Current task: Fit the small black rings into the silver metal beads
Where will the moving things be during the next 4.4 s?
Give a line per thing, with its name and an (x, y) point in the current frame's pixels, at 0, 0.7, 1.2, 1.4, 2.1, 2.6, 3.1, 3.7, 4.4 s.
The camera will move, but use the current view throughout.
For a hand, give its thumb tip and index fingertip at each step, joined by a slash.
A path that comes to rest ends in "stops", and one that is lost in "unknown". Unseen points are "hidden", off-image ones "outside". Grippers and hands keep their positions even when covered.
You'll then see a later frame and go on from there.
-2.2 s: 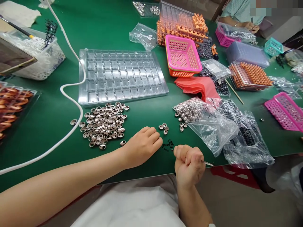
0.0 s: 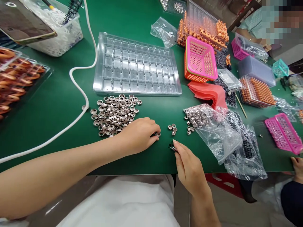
metal tweezers: (175, 149) (192, 160) (206, 152) (207, 157) (203, 151) (202, 152) (199, 152) (196, 151) (196, 154)
silver metal bead: (158, 134) (164, 144) stops
left hand: (156, 136)/(157, 135) (163, 147)/(165, 144) (164, 146)/(165, 145) (163, 144)/(166, 145) (164, 143)/(167, 144) (166, 144)/(167, 145) (164, 142)/(165, 144) stops
right hand: (178, 156)/(173, 142) (199, 152)/(195, 142) (201, 150)/(194, 141) (194, 150)/(189, 142) (190, 146)/(191, 144) (192, 148)/(190, 144) (190, 149)/(190, 149) (186, 149)/(187, 148) (185, 152)/(186, 150)

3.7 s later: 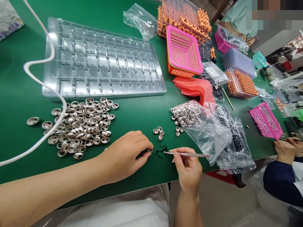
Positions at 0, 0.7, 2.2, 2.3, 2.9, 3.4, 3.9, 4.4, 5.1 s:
metal tweezers: (186, 154) (186, 158) (188, 164) (188, 166) (186, 168) (186, 167) (186, 167) (186, 166) (188, 161)
left hand: (148, 150)/(151, 153) (149, 150)/(152, 153) (148, 150)/(151, 152) (148, 150)/(151, 152) (148, 151)/(151, 153) (148, 150)/(151, 153) (148, 150)/(151, 153) (148, 151)/(151, 152) (150, 157)/(156, 160)
right hand: (175, 153)/(176, 152) (175, 156)/(176, 154) (174, 160)/(177, 156) (174, 161)/(176, 157) (173, 163)/(175, 159) (173, 163)/(175, 159) (173, 163)/(174, 159) (172, 163)/(173, 159) (174, 159)/(175, 156)

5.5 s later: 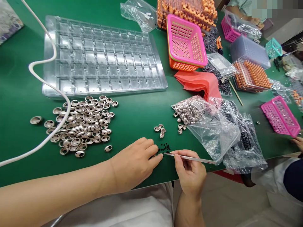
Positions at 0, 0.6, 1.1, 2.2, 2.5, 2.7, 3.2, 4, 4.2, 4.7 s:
metal tweezers: (190, 158) (189, 158) (191, 159) (194, 167) (192, 167) (192, 167) (193, 168) (180, 167) stops
left hand: (154, 160)/(161, 158) (154, 161)/(161, 159) (154, 160)/(161, 159) (151, 152)/(156, 153) (151, 150)/(154, 152) stops
right hand: (176, 156)/(177, 153) (175, 156)/(176, 154) (176, 157)/(177, 154) (177, 161)/(179, 157) (175, 161)/(177, 157) (175, 160)/(177, 157) (174, 160)/(176, 158) (164, 160)/(164, 157) stops

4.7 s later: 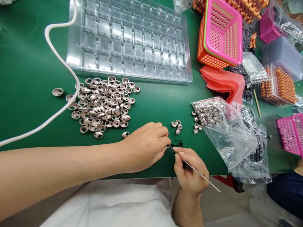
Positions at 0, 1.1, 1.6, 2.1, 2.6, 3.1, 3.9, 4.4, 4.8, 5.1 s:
metal tweezers: (195, 169) (194, 173) (203, 159) (231, 185) (220, 169) (209, 159) (197, 157) (194, 156) stops
right hand: (176, 157)/(179, 155) (175, 158)/(178, 157) (194, 159)/(219, 148) (218, 164)/(215, 154) (207, 161)/(216, 149) (228, 159)/(203, 155) (215, 159)/(190, 165) (209, 157)/(186, 164) (207, 156)/(185, 164) (207, 156)/(185, 164)

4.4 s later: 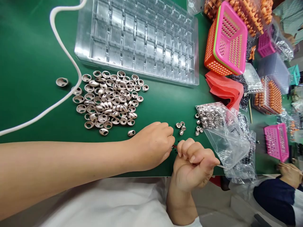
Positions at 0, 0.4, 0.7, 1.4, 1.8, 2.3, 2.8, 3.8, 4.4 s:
metal tweezers: (201, 158) (200, 158) (199, 158) (210, 165) (214, 162) (216, 166) (212, 165) (215, 163) (214, 156)
right hand: (217, 159)/(193, 165) (214, 159)/(191, 165) (216, 159)/(191, 165) (207, 154)/(189, 165) (214, 154)/(193, 164) (217, 159)/(195, 167) (209, 154)/(190, 164) (214, 154)/(193, 164) (208, 147)/(194, 161)

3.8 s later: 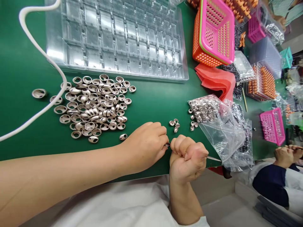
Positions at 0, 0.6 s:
metal tweezers: (208, 157) (207, 150)
right hand: (206, 149)/(188, 160) (200, 143)/(188, 157)

